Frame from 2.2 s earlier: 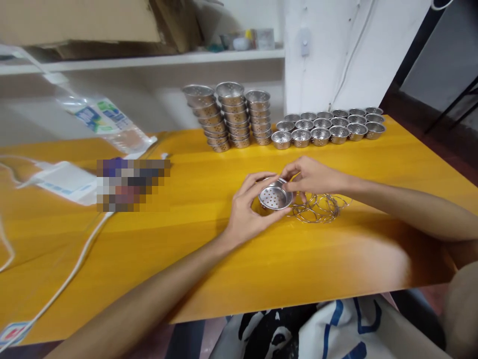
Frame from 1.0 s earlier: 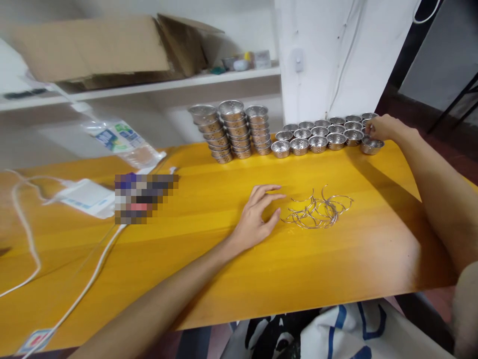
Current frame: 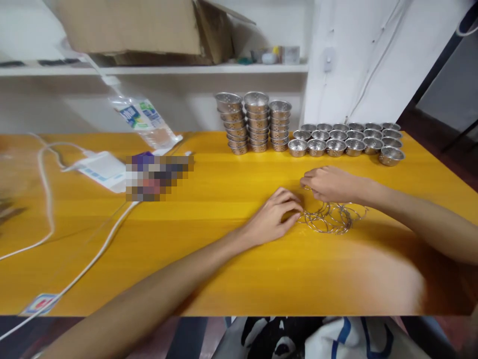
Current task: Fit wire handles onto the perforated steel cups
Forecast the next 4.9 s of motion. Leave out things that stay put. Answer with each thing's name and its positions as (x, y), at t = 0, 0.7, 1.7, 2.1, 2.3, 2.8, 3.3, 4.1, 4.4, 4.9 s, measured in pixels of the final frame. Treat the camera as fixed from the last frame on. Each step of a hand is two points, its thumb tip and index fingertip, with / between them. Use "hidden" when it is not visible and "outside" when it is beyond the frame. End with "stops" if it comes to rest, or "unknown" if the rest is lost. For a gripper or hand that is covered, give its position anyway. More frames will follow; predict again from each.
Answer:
perforated steel cup: (280, 108) (280, 108) (285, 98) (286, 175) (284, 190) (284, 192) (286, 195) (286, 200) (287, 202) (274, 194)
curved wire handle: hidden hidden hidden hidden hidden (288, 179) (287, 181) (289, 189) (285, 197) (277, 162)
left hand: (300, 214)/(304, 215) (297, 211)/(302, 211) (296, 210)/(301, 206) (295, 199)/(278, 165) (299, 208)/(290, 182) (298, 211)/(288, 181) (300, 212)/(289, 184) (302, 213)/(286, 188) (303, 214)/(288, 190) (296, 199)/(280, 186)
right hand: (316, 186)/(307, 189) (298, 100)/(291, 99) (284, 106)/(285, 103) (299, 177)/(298, 176) (300, 191)/(296, 197) (294, 174)/(295, 180) (289, 172)/(291, 178) (288, 181)/(289, 181) (284, 182)/(283, 184) (265, 172)/(268, 189)

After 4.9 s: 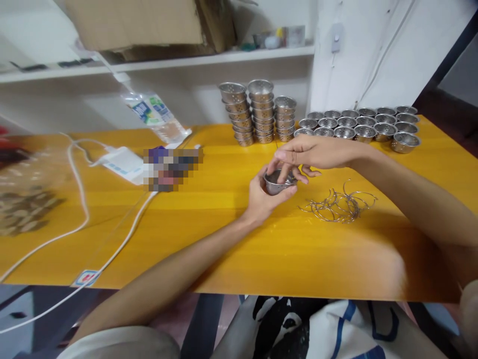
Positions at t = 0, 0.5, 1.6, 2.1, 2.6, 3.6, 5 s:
perforated steel cup: (279, 183) (283, 187) (283, 185) (278, 182) (279, 185) (290, 182) (371, 129)
curved wire handle: (281, 152) (263, 163) (282, 176) (279, 177) (279, 182) (293, 173) hidden
left hand: (301, 188)/(285, 176) (304, 199)/(290, 175) (301, 196)/(285, 177) (297, 189)/(283, 174) (297, 190)/(283, 176) (302, 194)/(285, 165) (292, 190)/(290, 168)
right hand: (268, 162)/(273, 179) (268, 151)/(275, 165) (285, 173)/(287, 169) (277, 183)/(293, 180) (278, 187)/(293, 182) (296, 176)/(298, 171) (372, 125)/(373, 124)

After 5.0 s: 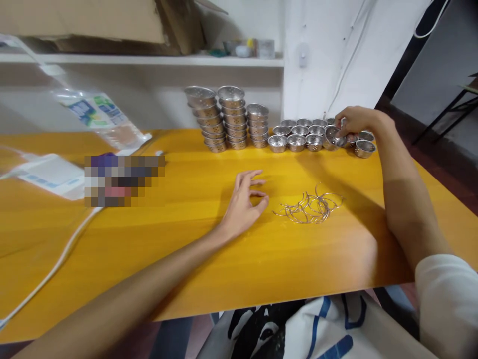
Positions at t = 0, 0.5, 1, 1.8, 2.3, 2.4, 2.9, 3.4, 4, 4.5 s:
perforated steel cup: (335, 137) (348, 150) stops
perforated steel cup: (257, 111) (257, 111) (257, 111) (257, 111) (258, 104) (262, 98) (246, 172) (259, 188) (263, 188) (267, 192)
curved wire handle: hidden hidden hidden hidden hidden hidden hidden hidden (285, 188) (271, 174)
left hand: (266, 196)/(263, 174) (266, 196)/(266, 178) (268, 198)/(269, 180) (266, 200)/(272, 184) (267, 200)/(271, 183) (266, 199)/(270, 182) (260, 182)/(243, 156) (263, 200)/(263, 175) (271, 202)/(264, 175) (276, 206)/(265, 177)
right hand: (337, 133)/(338, 132) (350, 145)/(351, 140) (350, 145)/(348, 140) (260, 121)/(257, 118) (261, 107)/(260, 109) (264, 99)/(263, 103) (248, 171)/(253, 166) unknown

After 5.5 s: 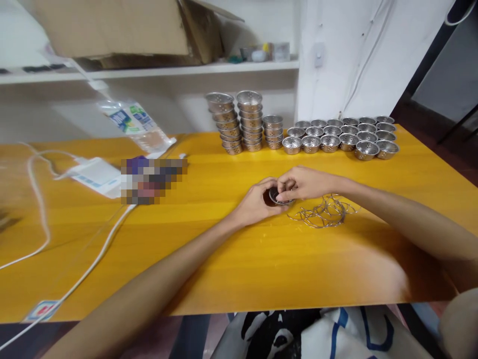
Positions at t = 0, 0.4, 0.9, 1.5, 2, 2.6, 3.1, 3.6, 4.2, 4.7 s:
perforated steel cup: (279, 196) (277, 198) (278, 198) (279, 185) (309, 168) (348, 153) stops
curved wire handle: (278, 197) (279, 199) (278, 198) (284, 181) hidden hidden hidden hidden hidden hidden
left hand: (289, 207)/(285, 194) (289, 211)/(285, 200) (288, 212)/(280, 206) (286, 196)/(271, 194) (284, 194)/(280, 167) (278, 194)/(284, 179) (279, 194)/(285, 183) (281, 196)/(287, 185) (281, 197)/(287, 187) (281, 193)/(280, 172)
right hand: (277, 200)/(283, 199) (286, 202)/(291, 200) (286, 207)/(289, 206) (285, 181)/(275, 166) (309, 161)/(304, 159) (349, 146)/(347, 143) (316, 120)/(314, 115) (277, 131)/(277, 128) (272, 125)/(276, 123) (283, 129)/(290, 131)

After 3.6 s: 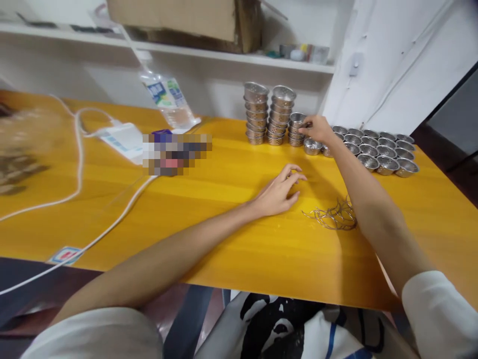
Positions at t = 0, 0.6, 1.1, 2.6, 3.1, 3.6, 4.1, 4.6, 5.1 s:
perforated steel cup: (297, 121) (299, 120) (311, 124) (296, 183) (304, 190) (304, 192) (302, 193) (301, 191) (298, 190)
curved wire handle: hidden hidden hidden hidden (306, 179) (305, 183) (304, 183) (297, 192) (300, 192)
left hand: (296, 192)/(305, 183) (296, 193)/(304, 184) (297, 189)/(299, 169) (295, 199)/(298, 175) (302, 208)/(301, 180) (303, 208)/(301, 188) (304, 208)/(303, 187) (305, 203)/(302, 188) (302, 204)/(300, 190)
right hand: (300, 131)/(299, 127) (296, 124)/(299, 123) (309, 129)/(313, 132) (312, 194)/(303, 197) (308, 177)/(302, 183) (306, 176)/(305, 184) (307, 178)/(303, 183) (299, 190)/(291, 188) (306, 201)/(307, 193)

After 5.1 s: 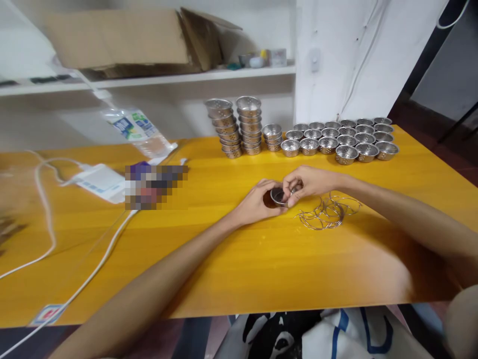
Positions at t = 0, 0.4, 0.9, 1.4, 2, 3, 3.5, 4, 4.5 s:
perforated steel cup: (277, 197) (278, 198) (278, 197) (276, 197) (281, 191) (325, 156) stops
perforated steel cup: (272, 132) (272, 132) (272, 132) (272, 132) (272, 132) (272, 132) (272, 132) (272, 130) (284, 137)
left hand: (287, 209)/(283, 195) (287, 209)/(284, 194) (288, 209)/(284, 195) (286, 208)/(283, 196) (285, 203)/(282, 182) (276, 196)/(279, 176) (276, 196)/(280, 180) (277, 197)/(282, 180) (280, 194)/(271, 166)
right hand: (286, 207)/(288, 198) (280, 204)/(290, 197) (280, 203)/(291, 198) (280, 205)/(291, 199) (286, 189)/(287, 182) (326, 148)/(321, 142) (290, 131)/(287, 123) (276, 133)/(277, 131) (289, 142)/(291, 142)

